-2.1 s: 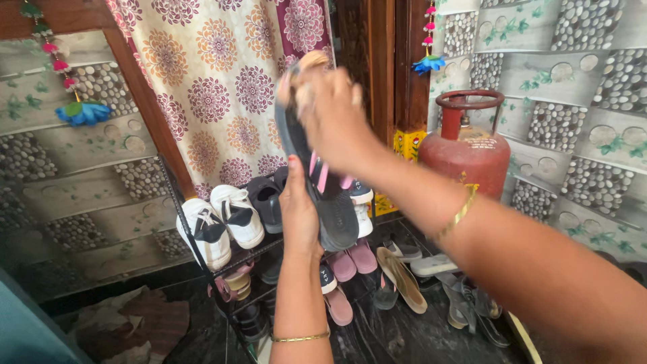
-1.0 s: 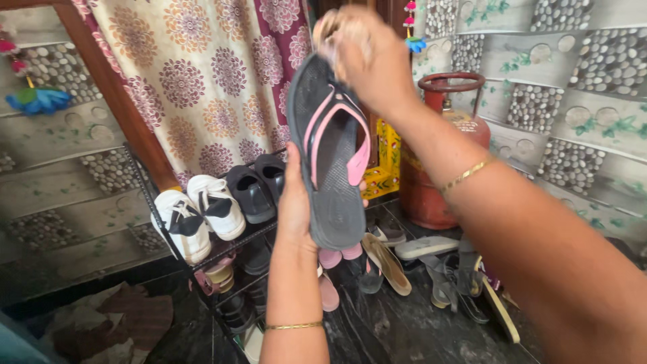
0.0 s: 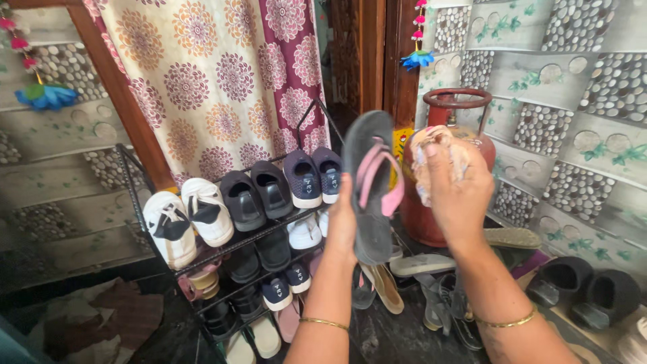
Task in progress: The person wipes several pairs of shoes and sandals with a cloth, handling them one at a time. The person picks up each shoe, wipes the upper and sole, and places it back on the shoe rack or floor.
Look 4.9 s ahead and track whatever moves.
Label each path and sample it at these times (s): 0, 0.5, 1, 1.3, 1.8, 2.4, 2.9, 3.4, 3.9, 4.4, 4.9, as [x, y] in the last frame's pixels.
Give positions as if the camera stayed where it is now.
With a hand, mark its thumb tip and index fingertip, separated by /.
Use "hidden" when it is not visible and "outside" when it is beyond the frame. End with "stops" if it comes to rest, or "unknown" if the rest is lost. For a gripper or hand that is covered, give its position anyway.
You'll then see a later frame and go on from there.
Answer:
dark grey flip-flop with pink straps: [370, 187] [332, 167] [353, 171] [350, 169] [343, 166] [368, 179] [380, 189] [366, 186] [389, 193] [408, 204] [403, 232]
crumpled peach patterned cloth: [433, 160] [358, 222] [372, 211] [380, 202] [408, 205] [426, 192] [424, 226] [381, 216] [404, 206] [428, 172] [410, 202]
left hand: [343, 175]/[371, 186] [312, 169]/[336, 171] [331, 170]/[353, 174] [325, 169]/[349, 171] [316, 171]/[357, 165] [339, 177]/[378, 183] [355, 178]/[386, 182] [347, 182]/[376, 188] [380, 189]/[390, 199] [406, 202]/[411, 211] [417, 231]/[412, 232]
right hand: [433, 152]/[436, 147] [364, 247]/[355, 222] [374, 229]/[370, 210] [386, 215]/[384, 193] [409, 214]/[406, 193] [425, 200]/[430, 180] [416, 230]/[410, 221] [380, 229]/[378, 210] [395, 218]/[393, 199] [433, 187]/[436, 169] [420, 213]/[415, 193]

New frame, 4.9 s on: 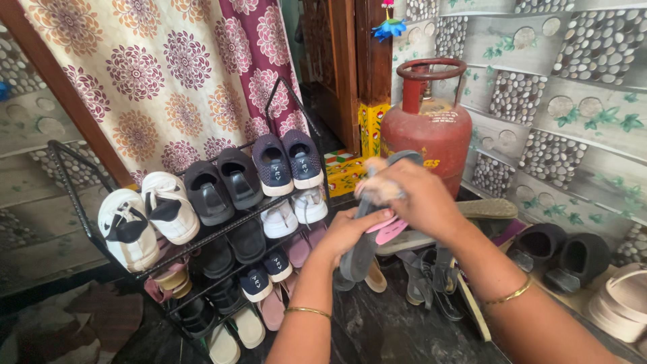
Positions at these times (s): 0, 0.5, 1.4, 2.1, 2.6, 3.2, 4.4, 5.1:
dark grey flip-flop with pink straps: [374, 217] [390, 201] [396, 213] [403, 242] [352, 285] [318, 273] [323, 280] [323, 280]
dark grey flip-flop with pink straps: [343, 281] [343, 281] [343, 281] [343, 281] [343, 281] [343, 281] [350, 256] [360, 224]
crumpled peach patterned cloth: [378, 186] [445, 174] [433, 262] [444, 274] [398, 296] [349, 291] [386, 258] [384, 239]
tan sandal with beige sole: [374, 276] [374, 276] [374, 276] [374, 276] [374, 276] [374, 276] [370, 237] [374, 222]
left hand: [387, 215]/[384, 216] [398, 221]/[393, 208] [404, 247]/[398, 244] [418, 266]/[415, 272] [376, 302]/[377, 303] [326, 285]/[321, 285] [363, 273]/[355, 270] [394, 234]/[368, 230]
right hand: [389, 197]/[382, 176] [440, 172]/[441, 163] [416, 252]/[424, 258] [427, 264]/[429, 271] [382, 294]/[388, 300] [343, 284]/[343, 280] [391, 267]/[380, 234] [379, 227]/[380, 241]

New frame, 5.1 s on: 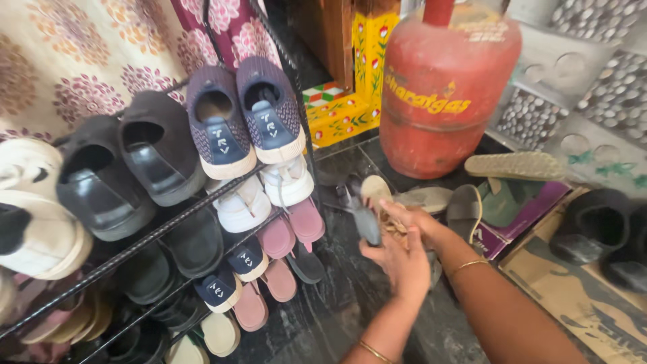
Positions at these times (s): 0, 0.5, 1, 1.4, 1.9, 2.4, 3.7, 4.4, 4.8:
dark grey flip-flop with pink straps: [362, 214] [447, 151] hidden [372, 150] [364, 98] [449, 208] [389, 200] [454, 254] [450, 284]
crumpled peach patterned cloth: [392, 222] [508, 162] hidden [624, 256] [419, 149] [549, 112] [498, 196] [556, 165] [558, 183]
tan sandal with beige sole: [379, 199] [425, 317] stops
left hand: [414, 229]/[372, 219] [543, 327]/[509, 268] [464, 4]/[494, 52] [343, 90]/[398, 84] [374, 139]/[383, 115] [476, 217]/[449, 176] [332, 138]/[420, 161] [436, 178]/[477, 206] [462, 202]/[476, 235]
right hand: [385, 207]/[386, 222] [484, 133]/[484, 136] unknown

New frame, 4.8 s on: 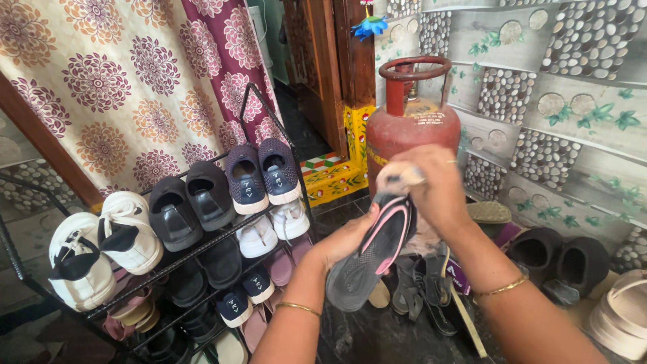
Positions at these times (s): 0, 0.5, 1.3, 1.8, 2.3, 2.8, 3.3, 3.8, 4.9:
dark grey flip-flop with pink straps: [372, 248] [368, 228] [339, 197] [324, 182] [327, 179] [374, 183] [319, 179] [344, 170] [346, 280]
crumpled peach patterned cloth: [406, 190] [406, 168] [407, 169] [338, 192] [346, 201] [404, 165] [343, 195] [412, 223] [398, 287]
left hand: [374, 205]/[395, 230] [357, 194]/[386, 220] [317, 178]/[348, 181] [307, 173]/[346, 168] [302, 175]/[341, 170] [367, 170]/[362, 167] [311, 163]/[308, 160] [319, 165]/[339, 161] [330, 289]/[327, 286]
right hand: [410, 177]/[401, 161] [411, 170]/[406, 152] [413, 147]/[405, 140] [342, 210]/[345, 190] [353, 215]/[353, 187] [403, 157]/[401, 145] [343, 208]/[336, 190] [382, 204]/[380, 207] [370, 275]/[379, 281]

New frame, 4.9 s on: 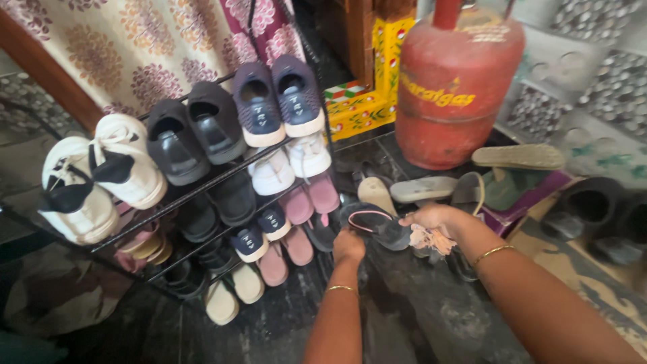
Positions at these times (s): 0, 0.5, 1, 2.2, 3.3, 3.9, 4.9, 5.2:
dark grey flip-flop with pink straps: [372, 225] [337, 231] [329, 224] [332, 214] [327, 215] [323, 217] [334, 218] [335, 217]
crumpled peach patterned cloth: [431, 239] [378, 261] [352, 246] [353, 242] [352, 240] [356, 239] [374, 241] [361, 234]
left hand: [354, 233]/[351, 230] [328, 252]/[326, 238] [329, 251]/[320, 233] [333, 233]/[321, 245] [333, 233]/[330, 234] [329, 235]/[327, 232] [318, 239]/[318, 242] [321, 239]/[321, 240]
right hand: [400, 223]/[409, 231] [361, 240]/[363, 244] [343, 222]/[343, 222] [340, 223]/[342, 229] [340, 216]/[341, 227] [339, 225]/[341, 229] [354, 226]/[358, 227] [350, 223]/[358, 223]

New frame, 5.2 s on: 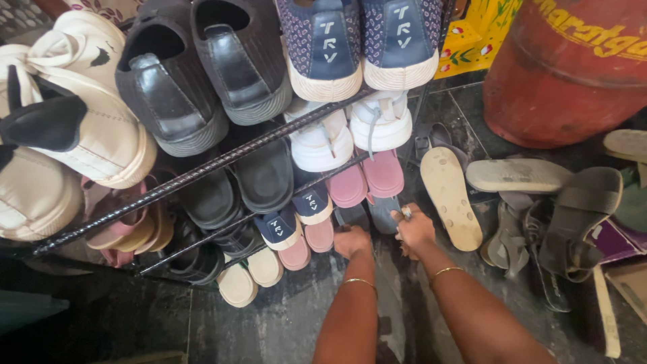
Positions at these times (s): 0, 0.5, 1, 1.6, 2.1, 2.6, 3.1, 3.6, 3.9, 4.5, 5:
dark grey flip-flop with pink straps: [385, 212] [390, 228] [409, 238] [379, 210] [378, 212] [377, 210] [376, 215] stops
crumpled peach patterned cloth: [405, 230] [421, 262] [450, 269] [394, 233] [399, 236] [395, 236] [415, 215] [546, 62] hidden hidden hidden
left hand: [351, 226]/[349, 227] [345, 221]/[346, 230] [359, 228]/[348, 235] [341, 228]/[347, 234] [353, 236]/[360, 243] [357, 230]/[365, 238] [377, 221]/[389, 237] [483, 67]/[495, 80] unknown
right hand: [393, 214]/[402, 215] [413, 245]/[416, 249] [440, 260]/[447, 263] [391, 214]/[391, 221] [389, 211]/[397, 212] [388, 209]/[394, 210] [425, 197]/[421, 205] [630, 11]/[581, 28] unknown

